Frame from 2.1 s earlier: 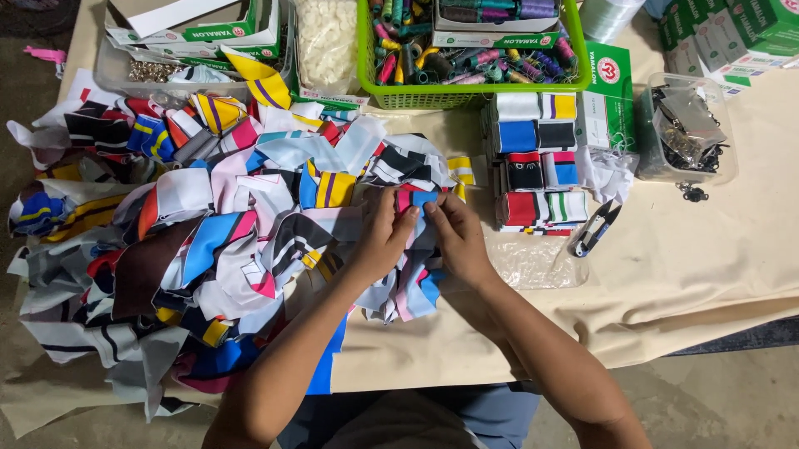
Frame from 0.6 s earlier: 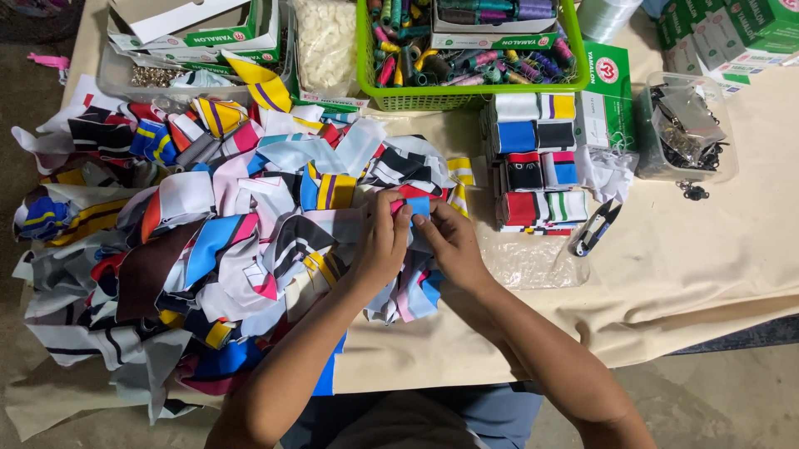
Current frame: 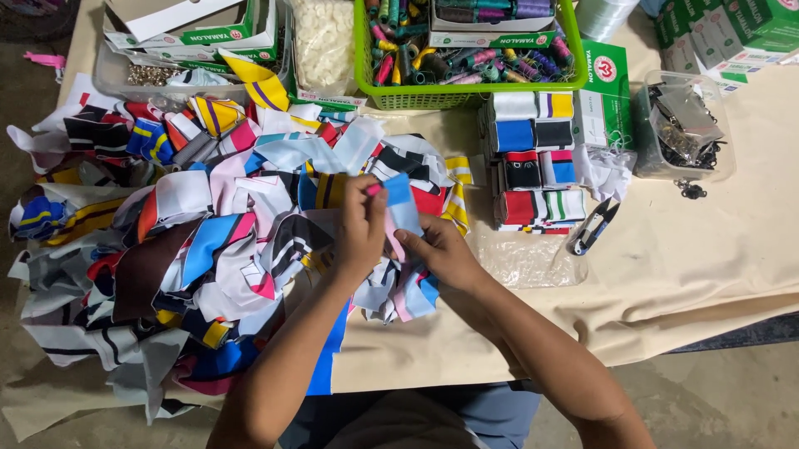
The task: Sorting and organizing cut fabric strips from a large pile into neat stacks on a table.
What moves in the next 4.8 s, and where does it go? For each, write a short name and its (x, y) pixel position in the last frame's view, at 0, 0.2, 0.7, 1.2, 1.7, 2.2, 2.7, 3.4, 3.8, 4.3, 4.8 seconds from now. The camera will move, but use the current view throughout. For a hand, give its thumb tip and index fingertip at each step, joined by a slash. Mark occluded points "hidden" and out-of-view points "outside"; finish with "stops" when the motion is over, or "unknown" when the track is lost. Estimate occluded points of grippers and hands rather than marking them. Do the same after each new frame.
blue and pink striped fabric strip: (404, 231) (374, 225) (324, 188) (408, 215) (416, 214) (420, 209) (421, 209) (422, 222) (421, 215) stops
left hand: (379, 192)/(378, 187) (331, 174)/(326, 168) (208, 164)/(203, 165) (395, 201)/(395, 199) (407, 200)/(404, 187) (416, 209)/(406, 181) (422, 207)/(417, 191) (401, 207)/(418, 211) (422, 212)/(420, 209) (417, 206)/(417, 203) (415, 208)/(423, 203)
right hand: (392, 237)/(387, 232) (389, 251)/(381, 251) (432, 207)/(430, 198) (435, 211)/(429, 185) (426, 212)/(420, 209) (427, 206)/(418, 203) (427, 204)/(421, 198) (441, 213)/(425, 209) (444, 205)/(430, 186) (427, 208)/(422, 203) (432, 207)/(431, 167)

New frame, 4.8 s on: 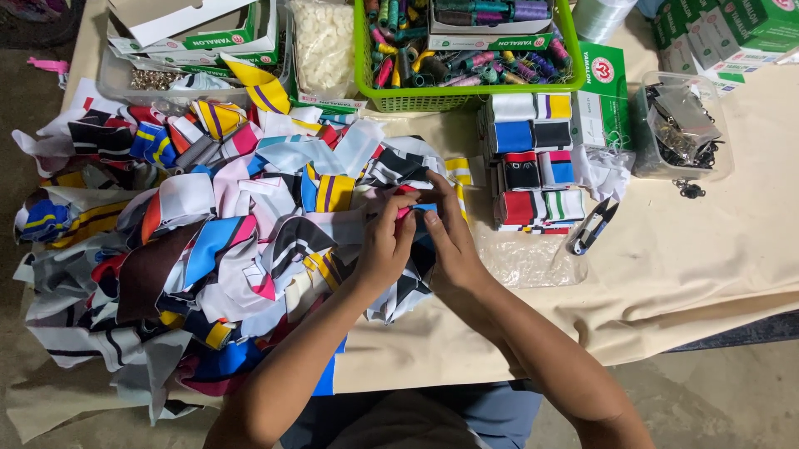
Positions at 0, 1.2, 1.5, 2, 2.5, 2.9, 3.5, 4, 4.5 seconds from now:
blue and pink striped fabric strip: (418, 215) (370, 204) (413, 216) (453, 205) (466, 200) (414, 212) (415, 222) (415, 217) (415, 214)
left hand: (413, 210)/(422, 205) (357, 190)/(356, 185) (419, 217)/(411, 210) (430, 233)/(426, 205) (369, 225)/(383, 217) (409, 215)/(407, 193) (403, 206)/(403, 210) (408, 209)/(408, 207) (402, 206)/(404, 201)
right hand: (431, 209)/(429, 169) (415, 225)/(419, 184) (421, 221)/(415, 209) (512, 176)/(513, 168) (590, 164)/(596, 162) (424, 210)/(422, 203) (420, 225)/(414, 223) (421, 217)/(414, 217) (418, 211)/(411, 211)

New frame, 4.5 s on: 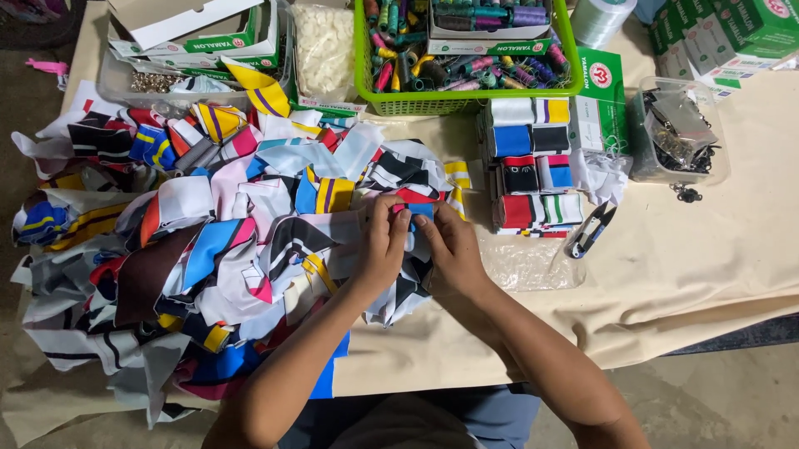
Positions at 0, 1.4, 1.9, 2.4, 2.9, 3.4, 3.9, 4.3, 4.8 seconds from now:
blue and pink striped fabric strip: (416, 218) (418, 223) (418, 222) (391, 222) (339, 215) (393, 209) (421, 217) (431, 184) (450, 181)
left hand: (403, 210)/(404, 205) (422, 222)/(416, 213) (407, 213)/(413, 214) (377, 202)/(380, 200) (259, 160)/(260, 158) (388, 203)/(386, 198) (412, 213)/(411, 209) (426, 169)/(427, 154) (443, 167)/(441, 155)
right hand: (419, 216)/(411, 215) (436, 211)/(426, 197) (436, 217)/(430, 187) (392, 244)/(386, 225) (391, 266)/(400, 287) (432, 216)/(430, 184) (430, 212)/(423, 203) (442, 165)/(437, 159) (463, 157)/(457, 156)

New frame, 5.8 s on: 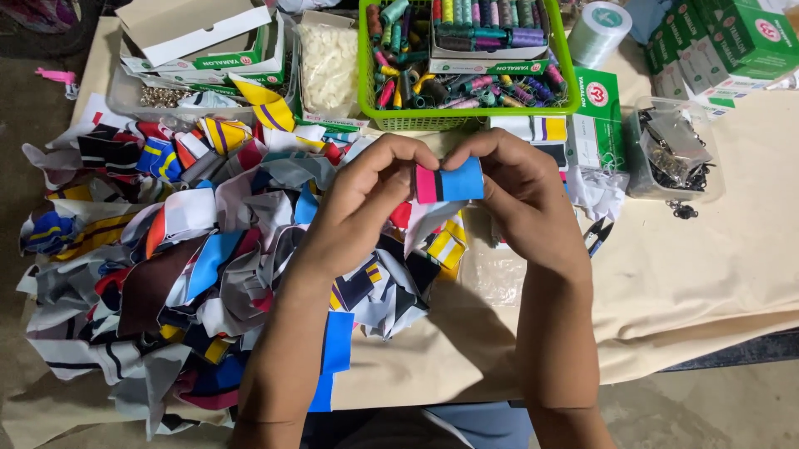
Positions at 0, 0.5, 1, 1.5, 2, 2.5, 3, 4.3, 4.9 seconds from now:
blue and pink striped fabric strip: (444, 192) (444, 195) (445, 186) (436, 179) (431, 173) (443, 183) (438, 202) (406, 172) (412, 167)
left hand: (407, 167)/(434, 159) (433, 183)/(432, 172) (441, 185)/(444, 167) (428, 175)/(426, 159) (427, 173)/(419, 158) (440, 191)/(436, 154) (404, 179)/(435, 180) (382, 152)/(386, 134) (404, 162)/(402, 145)
right hand: (465, 175)/(453, 164) (507, 160)/(478, 128) (459, 183)/(459, 171) (452, 186)/(455, 94) (447, 178)/(443, 171) (459, 176)/(457, 168) (483, 171)/(458, 173) (399, 213)/(399, 226) (438, 188)/(429, 149)

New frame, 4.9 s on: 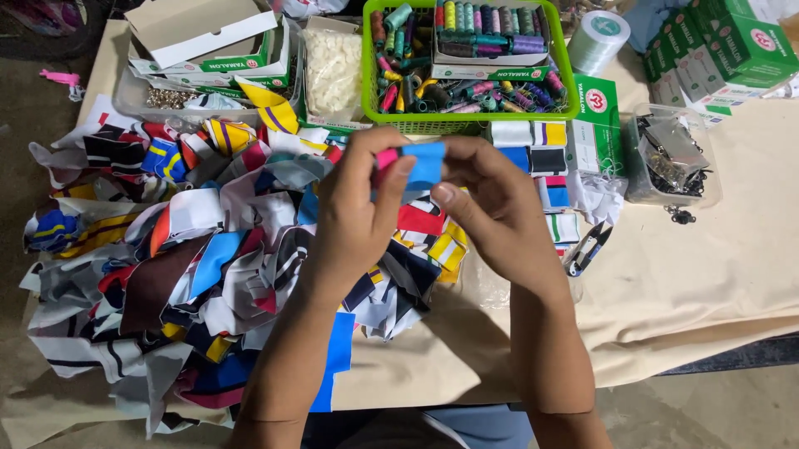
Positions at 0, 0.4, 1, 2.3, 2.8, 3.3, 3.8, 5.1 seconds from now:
blue and pink striped fabric strip: (413, 168) (440, 182) (440, 198) (394, 157) (347, 154) (431, 165) (446, 195) (443, 190)
left hand: (405, 163)/(403, 147) (437, 186)/(440, 159) (402, 169)/(434, 170) (390, 160)/(388, 136) (334, 141)/(327, 122) (437, 177)/(427, 152) (413, 181)/(437, 170) (411, 171)/(435, 161)
right hand: (438, 189)/(430, 151) (459, 175)/(454, 161) (483, 170)/(459, 165) (414, 187)/(391, 148) (367, 227)/(364, 196) (440, 166)/(435, 149) (466, 174)/(457, 164) (482, 170)/(461, 162)

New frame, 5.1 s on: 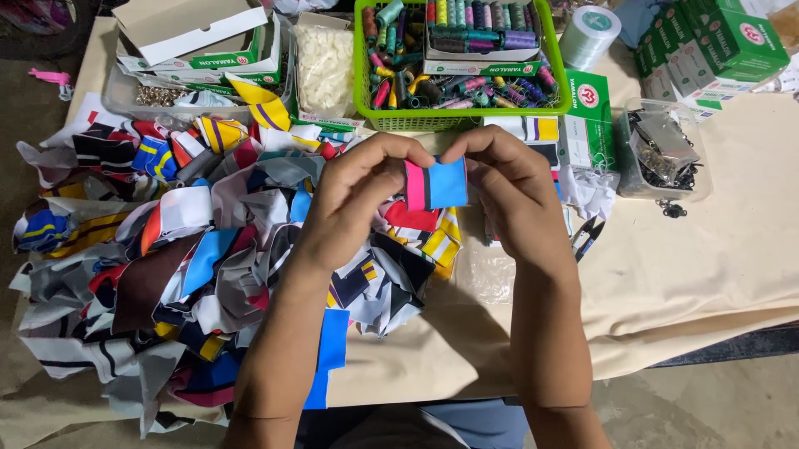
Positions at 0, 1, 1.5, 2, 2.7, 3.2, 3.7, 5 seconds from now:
blue and pink striped fabric strip: (436, 185) (428, 160) (449, 195) (492, 201) (555, 221) (555, 221) (554, 218) (548, 218)
left hand: (403, 165)/(427, 155) (420, 173)/(421, 149) (421, 190)/(448, 176) (479, 212)/(481, 170) (438, 192)/(441, 159) (425, 175)/(419, 132) (423, 172)/(419, 135) (420, 190)/(421, 155)
right hand: (475, 164)/(454, 156) (436, 178)/(433, 147) (500, 170)/(459, 157) (506, 179)/(505, 164) (574, 207)/(570, 202) (580, 224)/(559, 206) (562, 220)/(561, 202) (418, 198)/(422, 166)

